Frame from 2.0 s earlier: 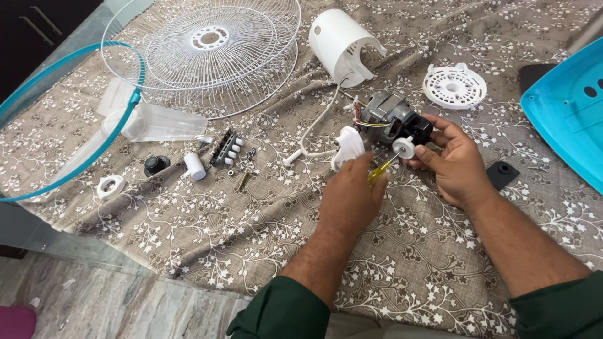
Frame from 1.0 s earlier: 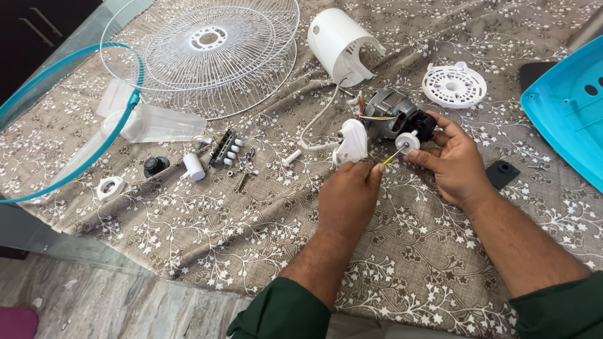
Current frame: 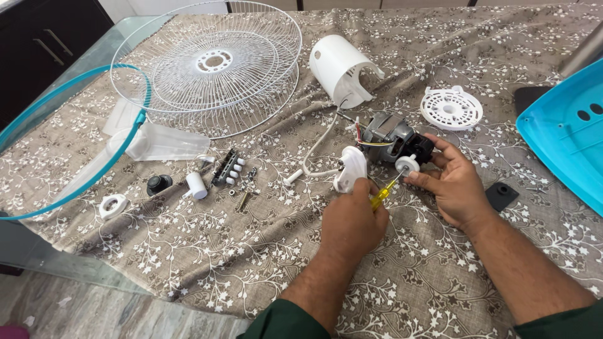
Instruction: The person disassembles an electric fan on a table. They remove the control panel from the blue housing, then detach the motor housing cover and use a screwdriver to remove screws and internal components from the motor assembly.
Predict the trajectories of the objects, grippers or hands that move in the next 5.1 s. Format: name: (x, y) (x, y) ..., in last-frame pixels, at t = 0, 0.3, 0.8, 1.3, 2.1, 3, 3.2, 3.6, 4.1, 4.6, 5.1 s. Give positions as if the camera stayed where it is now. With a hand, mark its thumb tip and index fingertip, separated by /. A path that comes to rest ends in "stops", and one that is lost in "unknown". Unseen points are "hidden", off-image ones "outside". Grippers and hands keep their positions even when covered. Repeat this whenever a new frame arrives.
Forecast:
yellow-handled screwdriver: (383, 193) (382, 186) (388, 185) (385, 189) (384, 190) (349, 163) (352, 165) (353, 167) (353, 166) (366, 169) (374, 182)
left hand: (383, 205)/(372, 191) (384, 193)/(373, 189) (385, 190)/(372, 178) (383, 202)/(374, 189) (383, 197)/(373, 194) (347, 172)/(340, 167) (351, 172)/(343, 167) (351, 174)/(344, 169) (352, 175)/(343, 169) (363, 178)/(358, 168) (374, 188)/(367, 181)
right hand: (411, 177)/(421, 139) (414, 173)/(423, 139) (415, 173)/(423, 139) (418, 171)/(426, 139) (421, 162)/(428, 141) (418, 165)/(419, 150) (426, 163)/(420, 148) (422, 166)/(416, 153) (427, 166)/(418, 152) (418, 170)/(416, 156) (413, 172)/(414, 162)

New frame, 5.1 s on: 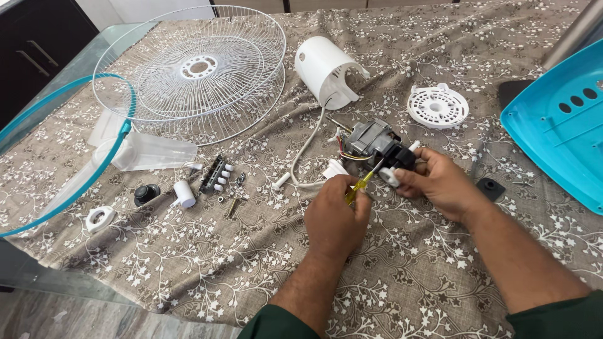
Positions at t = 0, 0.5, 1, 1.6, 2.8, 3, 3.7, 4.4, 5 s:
yellow-handled screwdriver: (361, 185) (365, 193) (366, 189) (366, 190) (366, 190) (366, 191) (370, 188) (380, 188) (382, 193)
fan motor assembly with white bracket: (378, 145) (382, 144) (385, 139) (384, 140) (384, 140) (385, 138) (386, 138) stops
left hand: (361, 191)/(354, 183) (365, 200)/(356, 193) (366, 198)/(361, 187) (365, 198)/(360, 188) (367, 199)/(361, 188) (367, 200)/(362, 188) (370, 194)/(364, 187) (376, 196)/(367, 199) (384, 202)/(374, 180)
right hand: (399, 172)/(400, 162) (404, 162)/(395, 166) (414, 152)/(400, 163) (414, 153)/(401, 165) (414, 154)/(400, 164) (415, 151)/(401, 163) (416, 151)/(402, 162) (407, 161)/(400, 162) (409, 170)/(402, 160)

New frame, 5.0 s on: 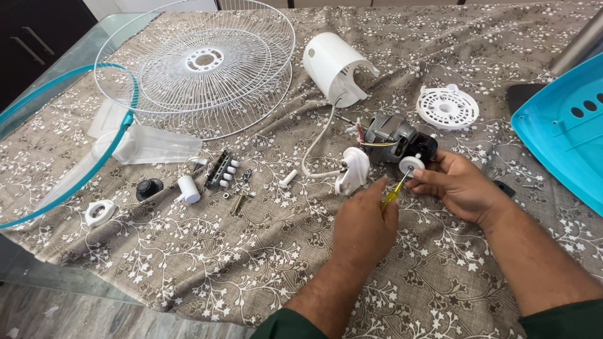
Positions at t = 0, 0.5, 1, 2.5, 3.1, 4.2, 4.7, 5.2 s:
left hand: (395, 202)/(384, 180) (393, 210)/(390, 187) (385, 196)/(382, 180) (387, 198)/(381, 192) (384, 194)/(378, 188) (389, 200)/(377, 186) (395, 203)/(379, 192) (391, 207)/(380, 193)
right hand: (418, 171)/(411, 161) (413, 179)/(410, 159) (426, 157)/(409, 158) stops

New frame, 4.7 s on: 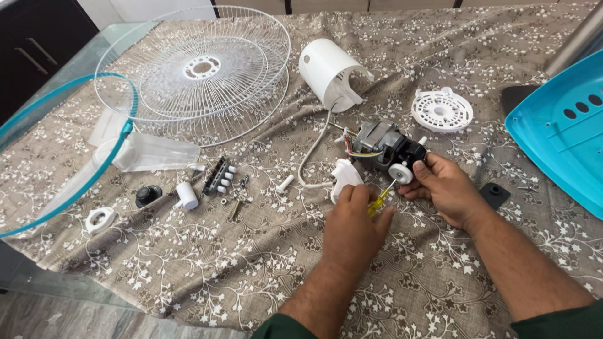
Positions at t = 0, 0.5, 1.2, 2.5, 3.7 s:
yellow-handled screwdriver: (379, 202) (378, 201) (384, 194) (453, 183) (458, 174)
fan motor assembly with white bracket: (386, 147) (387, 146) (386, 147) (387, 149) (390, 163)
left hand: (391, 206)/(374, 195) (386, 210)/(376, 196) (382, 198)/(371, 186) (370, 181)/(353, 170) (409, 193)/(360, 137)
right hand: (417, 162)/(405, 167) (417, 161)/(405, 165) (416, 162)/(403, 165) (433, 164)/(435, 162) (435, 162)/(438, 166)

